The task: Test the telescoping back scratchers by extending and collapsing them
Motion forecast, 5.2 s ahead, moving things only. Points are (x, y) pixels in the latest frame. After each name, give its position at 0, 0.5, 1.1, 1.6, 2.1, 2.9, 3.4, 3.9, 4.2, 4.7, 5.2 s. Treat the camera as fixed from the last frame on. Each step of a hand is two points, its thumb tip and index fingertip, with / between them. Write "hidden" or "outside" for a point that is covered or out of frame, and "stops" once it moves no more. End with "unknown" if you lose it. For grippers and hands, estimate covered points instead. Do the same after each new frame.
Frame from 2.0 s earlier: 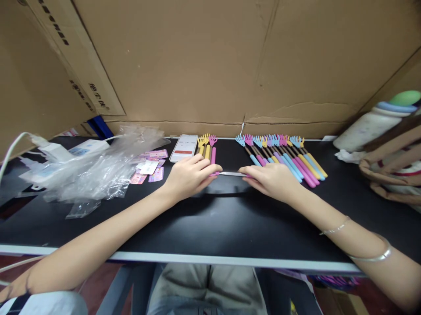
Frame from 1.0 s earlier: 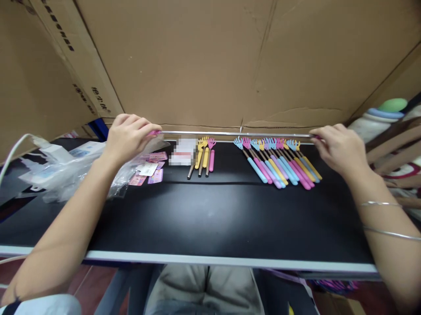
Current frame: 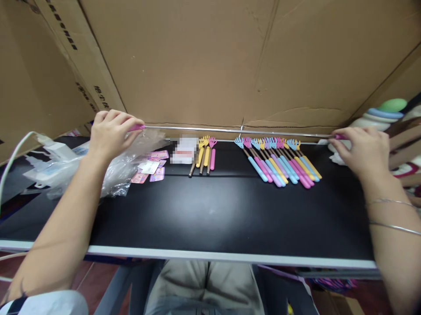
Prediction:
pink telescoping back scratcher: (241, 131) (237, 139) (233, 141) (231, 136) (231, 139) (234, 142) (232, 145) (232, 142) (235, 146) (236, 159) (235, 161)
left hand: (142, 128)/(141, 125) (143, 133)/(143, 132) (138, 133)/(143, 131) (129, 122)/(131, 119) (127, 127)/(127, 124) (130, 134)/(133, 130) (131, 140)/(135, 136) (125, 134)/(129, 130) (147, 140)/(153, 136) (179, 156)/(185, 152) (190, 161)/(194, 156)
right hand: (329, 140)/(333, 136) (318, 149)/(323, 145) (318, 149)/(319, 145) (319, 145)/(320, 143) (326, 143)/(332, 146) (332, 142)/(341, 142) (325, 150)/(329, 146) (324, 145)/(331, 143) (310, 146)/(316, 144) (276, 158)/(278, 156) (265, 164)/(270, 165)

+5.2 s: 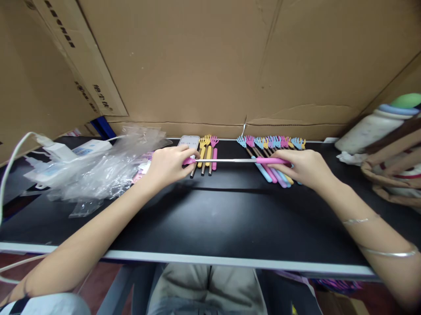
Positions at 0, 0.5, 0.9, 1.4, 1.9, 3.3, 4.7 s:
pink telescoping back scratcher: (238, 161) (240, 159) (240, 154) (238, 151) (237, 155) (241, 175) (238, 139)
left hand: (191, 161)/(195, 156) (195, 167)/(192, 158) (189, 156)/(184, 150) (189, 154)/(185, 146) (190, 157)/(184, 150) (213, 175)/(212, 159) (163, 138)/(162, 136)
right hand: (269, 165)/(275, 165) (277, 161)/(282, 159) (282, 157)/(287, 155) (283, 156)/(288, 153) (278, 159)/(280, 158) (251, 177)/(246, 170) (301, 144)/(300, 141)

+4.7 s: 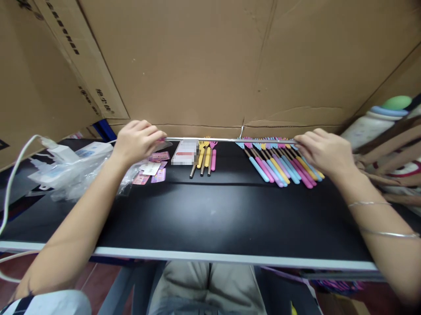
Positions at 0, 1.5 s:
left hand: (164, 140)/(162, 138) (142, 133)/(144, 131)
right hand: (296, 145)/(296, 142) (319, 145)/(324, 143)

